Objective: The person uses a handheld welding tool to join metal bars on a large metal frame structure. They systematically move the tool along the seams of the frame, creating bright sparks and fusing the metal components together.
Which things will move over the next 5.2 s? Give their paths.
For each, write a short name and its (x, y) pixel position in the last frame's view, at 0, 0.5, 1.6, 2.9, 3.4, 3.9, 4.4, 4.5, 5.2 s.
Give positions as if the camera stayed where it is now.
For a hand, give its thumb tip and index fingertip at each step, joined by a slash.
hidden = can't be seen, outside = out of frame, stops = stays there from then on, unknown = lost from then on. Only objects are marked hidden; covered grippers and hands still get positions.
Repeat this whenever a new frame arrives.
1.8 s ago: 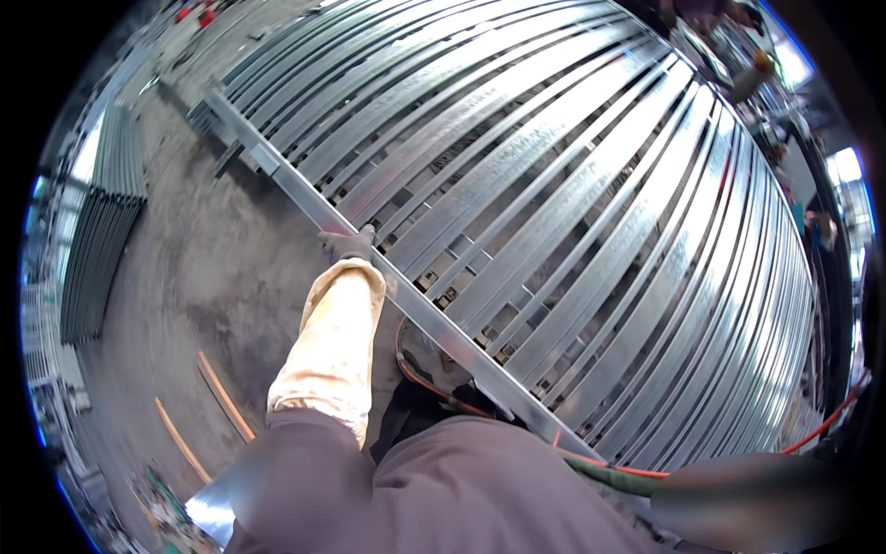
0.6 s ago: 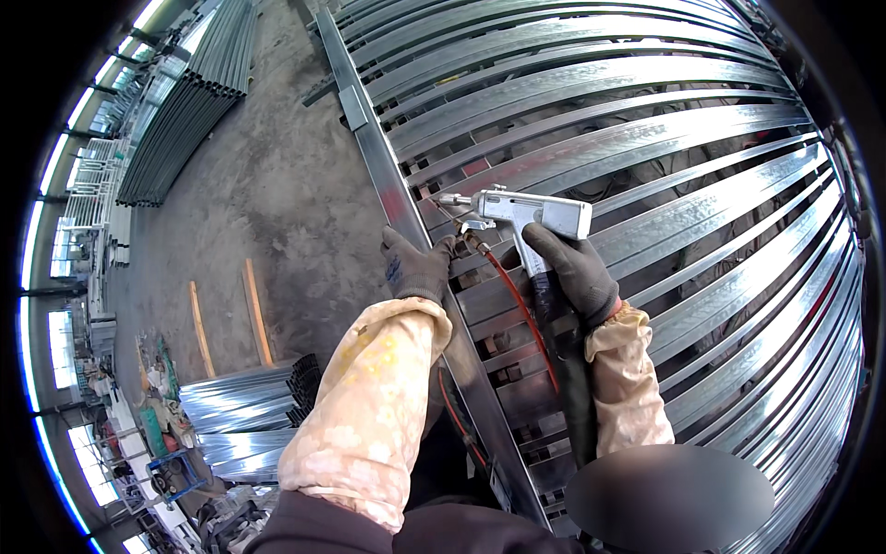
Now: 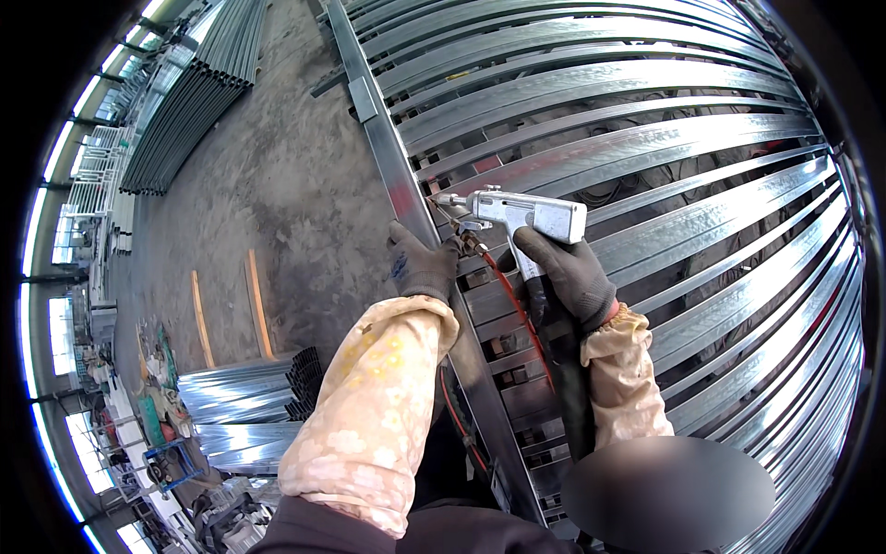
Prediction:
silver handheld laser welding gun: (522, 213) (516, 214) (515, 217) (520, 227) (521, 230) (524, 235) (527, 237) stops
left hand: (445, 240)/(400, 226) (445, 239)/(399, 225) (444, 238)/(393, 221) (452, 231)/(405, 223) (455, 235)/(395, 220) (458, 232)/(409, 229) (461, 234)/(398, 221) (460, 234)/(400, 221) (411, 230)/(394, 219)
right hand: (519, 232)/(511, 231) (510, 235)/(503, 237) (508, 238)/(501, 242) (516, 253)/(509, 261) (518, 257)/(512, 270) (519, 261)/(512, 265) (521, 262)/(517, 272) (522, 260)/(518, 272) (527, 266)/(523, 274)

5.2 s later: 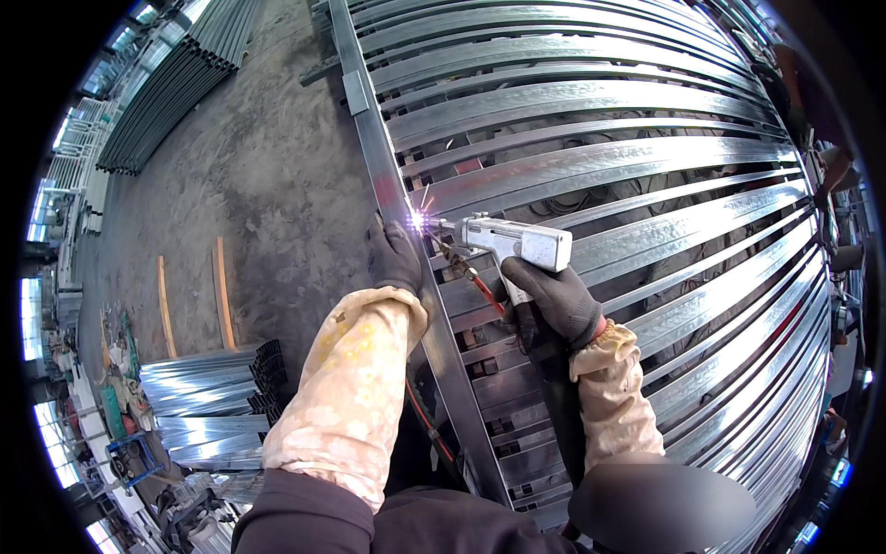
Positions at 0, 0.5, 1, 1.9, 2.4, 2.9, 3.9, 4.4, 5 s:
silver handheld laser welding gun: (511, 238) (513, 242) (515, 246) (516, 255) (517, 258) (514, 259) (498, 212) stops
right hand: (505, 262)/(499, 270) (507, 267)/(499, 274) (507, 273)/(502, 282) (509, 280)/(502, 290) (511, 283)/(500, 281) (508, 283)/(498, 283) (495, 228)/(484, 231) (487, 230)/(480, 247) (490, 233)/(483, 251)

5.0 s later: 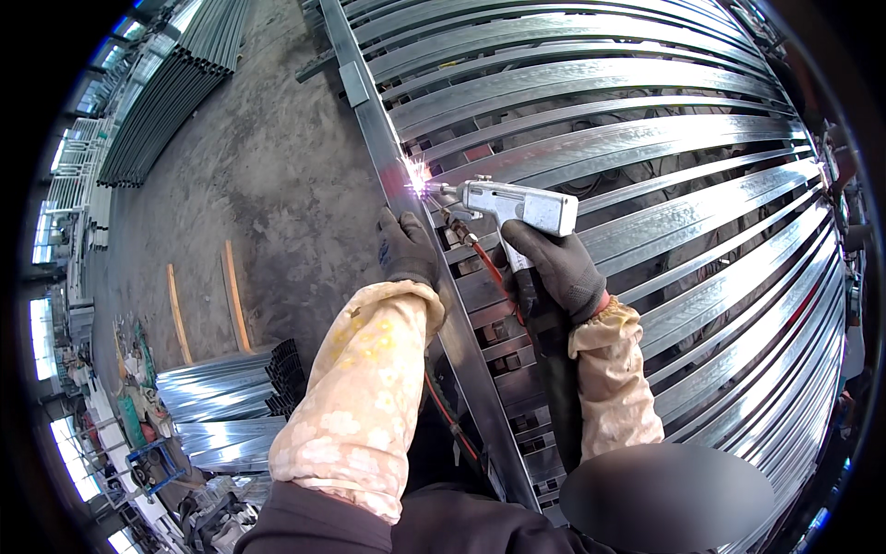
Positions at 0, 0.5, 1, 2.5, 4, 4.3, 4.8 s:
silver handheld laser welding gun: (512, 202) (516, 204) (518, 208) (524, 218) (516, 201) stops
right hand: (508, 223)/(501, 242) (510, 225)/(502, 238) (513, 228)/(503, 238) (518, 241)/(509, 248) (514, 220)/(508, 228) stops

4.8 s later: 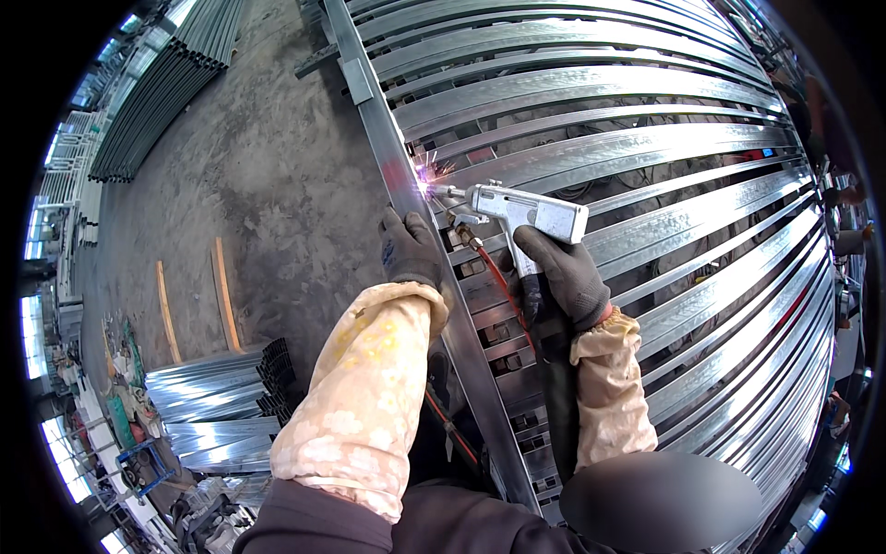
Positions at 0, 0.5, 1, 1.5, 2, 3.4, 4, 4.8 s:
left hand: (411, 215)/(392, 211) (410, 214)/(390, 211) (411, 212)/(389, 208) (409, 211)/(389, 208) (409, 211)/(387, 208) (484, 280)/(455, 245) (497, 272)/(466, 234) (497, 272)/(465, 233)
right hand: (520, 229)/(514, 234) (519, 234)/(508, 230) (521, 238)/(511, 247) (521, 241)/(512, 251) (521, 246)/(513, 259) (525, 234)/(516, 234) (508, 251)/(501, 241) (508, 258)/(504, 244)

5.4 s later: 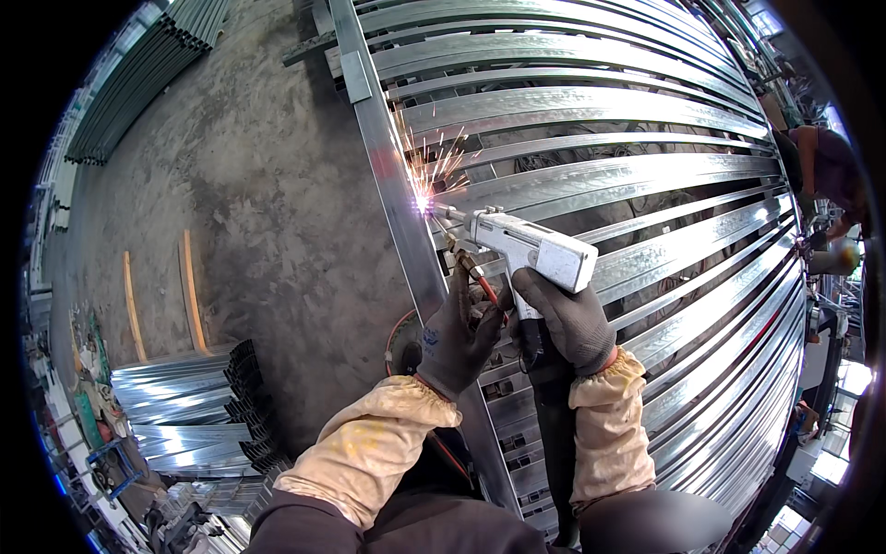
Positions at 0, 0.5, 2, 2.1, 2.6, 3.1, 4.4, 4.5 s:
left hand: (499, 303)/(466, 258) (503, 311)/(463, 258) (500, 320)/(464, 267) stops
right hand: (516, 294)/(508, 276) (517, 294)/(512, 283) (519, 296)/(514, 284) (518, 298)/(513, 285) (518, 300)/(514, 286) (517, 307)/(511, 291) stops

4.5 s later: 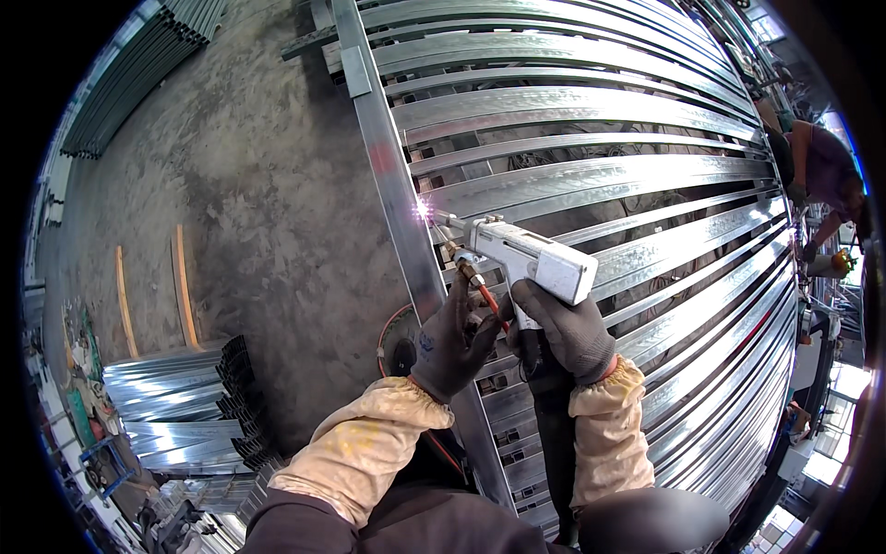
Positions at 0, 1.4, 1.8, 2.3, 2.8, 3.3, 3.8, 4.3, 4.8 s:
left hand: (494, 316)/(464, 268) (502, 324)/(464, 266) (501, 323)/(465, 269) (500, 327)/(463, 262) (485, 319)/(455, 259) stops
right hand: (514, 299)/(510, 289) (517, 298)/(510, 291) (515, 305)/(509, 296) (524, 285)/(510, 287) (509, 290)/(506, 272) (508, 282)/(504, 272) stops

